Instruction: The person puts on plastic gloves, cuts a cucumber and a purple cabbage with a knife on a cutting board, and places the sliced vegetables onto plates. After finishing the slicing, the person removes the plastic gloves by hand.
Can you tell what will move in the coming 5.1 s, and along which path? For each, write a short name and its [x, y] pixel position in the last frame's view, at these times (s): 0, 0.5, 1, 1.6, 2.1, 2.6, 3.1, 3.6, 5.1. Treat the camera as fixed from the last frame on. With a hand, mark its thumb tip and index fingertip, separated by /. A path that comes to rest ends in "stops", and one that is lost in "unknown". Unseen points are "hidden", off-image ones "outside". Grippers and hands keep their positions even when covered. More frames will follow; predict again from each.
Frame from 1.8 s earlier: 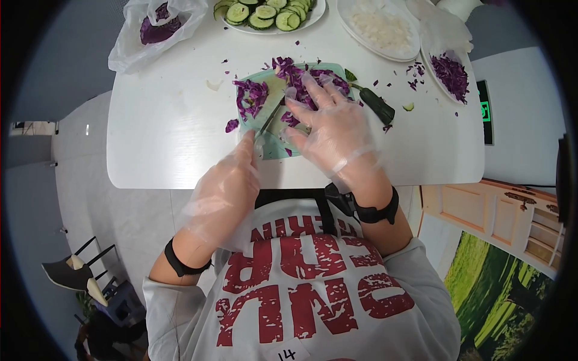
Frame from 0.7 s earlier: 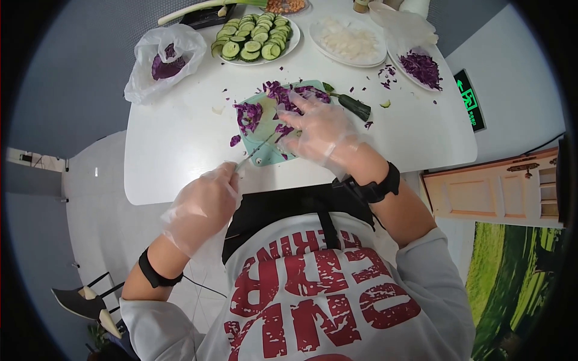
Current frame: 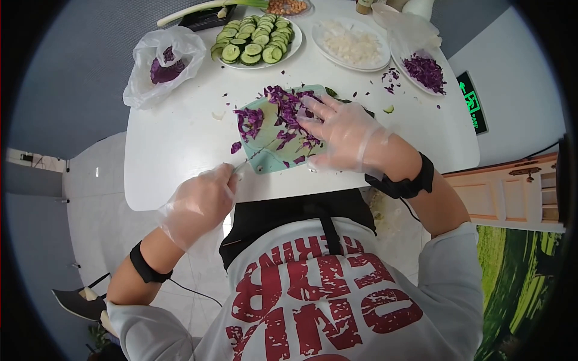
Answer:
small kitchen knife: [253, 156] [248, 162] [250, 98] [262, 101] [270, 125] [270, 115] [278, 117] [271, 122] [258, 130]
left hand: [233, 179]/[226, 175] [232, 177]/[227, 172] [229, 113]/[216, 122] [242, 110]/[230, 122] [244, 138]/[229, 146] [250, 124]/[237, 136] [259, 121]/[246, 132] [252, 128]/[237, 139] [235, 141]/[220, 151]
right hand: [317, 156]/[306, 117] [329, 150]/[317, 111] [334, 167]/[326, 122] [329, 168]/[324, 124] [317, 161]/[315, 119] [319, 169]/[312, 124] [308, 173]/[296, 130] [307, 172]/[296, 129] [301, 169]/[290, 129]

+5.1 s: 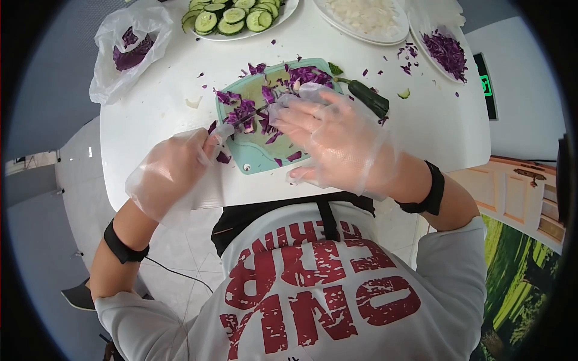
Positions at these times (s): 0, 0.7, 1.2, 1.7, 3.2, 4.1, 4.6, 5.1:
small kitchen knife: [242, 120] [235, 116] [246, 109] [240, 114] [250, 100] [251, 101] [248, 108] [238, 114]
pile of chopped purple cabbage: [284, 99] [278, 99] [275, 102] [270, 106] [288, 96] [290, 96] [284, 100] [279, 104]
left hand: [215, 138]/[198, 149] [216, 124]/[201, 137] [229, 121]/[210, 141] [224, 129]/[209, 149] [226, 116]/[209, 131] [226, 117]/[207, 133] [225, 121]/[205, 137] [222, 137]/[204, 150]
right hand: [296, 171]/[282, 121] [288, 166]/[272, 114] [290, 165]/[273, 111] [284, 164]/[271, 108] [292, 163]/[278, 108] [291, 162]/[277, 107] [290, 167]/[279, 110] [289, 169]/[274, 107]

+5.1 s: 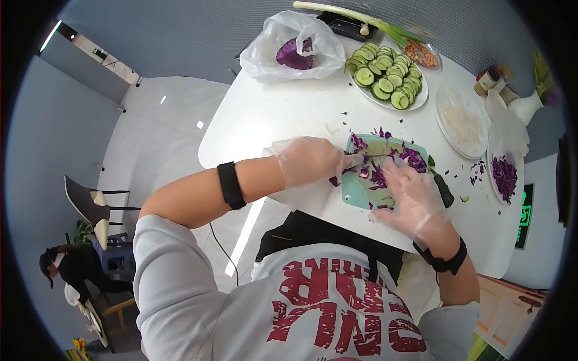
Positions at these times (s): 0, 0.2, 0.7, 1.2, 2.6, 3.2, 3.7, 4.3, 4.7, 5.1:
small kitchen knife: [366, 158] [356, 160] [326, 158] [315, 157] [334, 184] [339, 187] [347, 190] [357, 183] [330, 171] [361, 181]
left hand: [348, 167]/[325, 167] [337, 167]/[312, 170] [310, 165]/[292, 170] [295, 166]/[283, 180] [314, 200]/[304, 214] [318, 201]/[305, 214] [325, 205]/[314, 217] [335, 199]/[323, 206] [310, 190]/[299, 202] [334, 198]/[319, 210]
right hand: [378, 213]/[388, 167] [377, 213]/[388, 167] [394, 206]/[401, 165] [406, 225]/[419, 184] [406, 212]/[408, 201] [362, 215]/[366, 190] [366, 215]/[374, 188] [369, 211]/[374, 188] [376, 210]/[389, 180] [403, 209]/[417, 181]

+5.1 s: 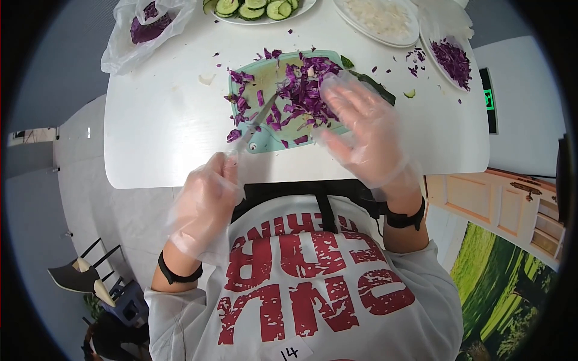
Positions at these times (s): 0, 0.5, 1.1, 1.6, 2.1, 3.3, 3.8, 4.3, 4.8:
small kitchen knife: [256, 122] [275, 102] [282, 95] [275, 97] [276, 102] [269, 101] [258, 104] [278, 110] [287, 121]
pile of chopped purple cabbage: [305, 92] [306, 91] [313, 81] [311, 79] [309, 80] [312, 81] [324, 89] [314, 91] [313, 88]
left hand: [230, 157]/[223, 178] [249, 124]/[232, 140] [255, 106]/[232, 118] [259, 107]/[233, 114] [258, 110]/[234, 116] [248, 119]/[223, 127] [223, 127]/[206, 141] [255, 140]/[241, 147] [270, 160]/[259, 159]
right hand: [325, 133]/[330, 92] [321, 137]/[323, 99] [305, 157]/[300, 118] [301, 156]/[297, 118] [296, 149]/[298, 111] [294, 149]/[297, 112] [341, 132]/[353, 81] [331, 151]/[336, 106] [318, 152]/[321, 100]

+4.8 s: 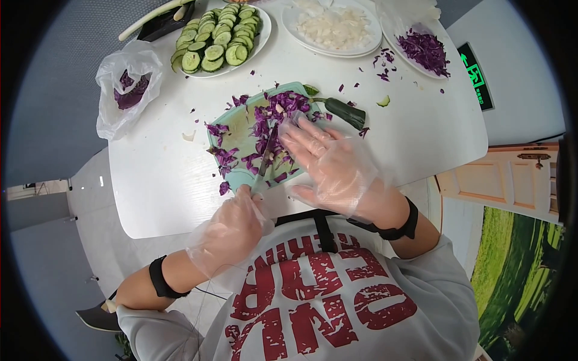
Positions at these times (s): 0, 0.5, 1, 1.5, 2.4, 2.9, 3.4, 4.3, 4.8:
small kitchen knife: [265, 162] [267, 161] [265, 167] [256, 144] [271, 145] [276, 144] [267, 137] [279, 151] [276, 153]
left hand: [255, 201]/[246, 201] [262, 201]/[254, 199] [259, 207]/[251, 207] [250, 182]/[241, 183] [264, 180]/[255, 184] [269, 188]/[260, 184] [259, 173]/[248, 179] [269, 173]/[252, 179] [270, 170]/[250, 180]
right hand: [296, 186]/[288, 138] [293, 182]/[288, 140] [292, 182]/[290, 142] [303, 177]/[300, 133] [303, 177]/[301, 135] [302, 175]/[300, 135] [305, 173]/[301, 138] [308, 182]/[302, 149] [306, 183]/[301, 150]

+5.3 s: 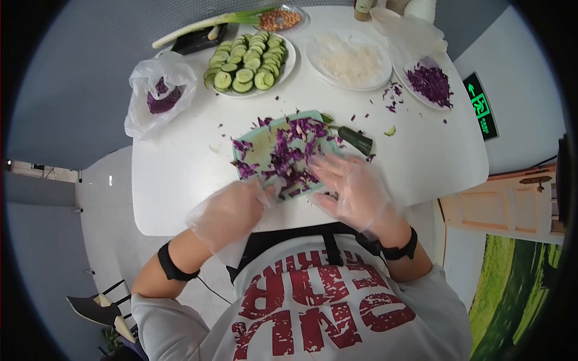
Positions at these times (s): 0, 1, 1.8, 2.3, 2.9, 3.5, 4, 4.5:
small kitchen knife: [275, 177] [265, 166] [248, 179] [273, 181] [292, 179] [294, 176] [297, 174] [288, 175]
left hand: [270, 190]/[254, 198] [253, 186]/[238, 195] [233, 204]/[224, 214] [262, 208]/[252, 210] [277, 204]/[264, 207] [277, 198]/[266, 200] [286, 199]/[274, 195] [270, 202]/[265, 201]
right hand: [317, 197]/[315, 169] [310, 191]/[305, 165] [316, 178]/[316, 149] [322, 194]/[323, 160] [337, 193]/[339, 163] [327, 195]/[328, 167] [330, 191]/[329, 165] [328, 191]/[330, 166]

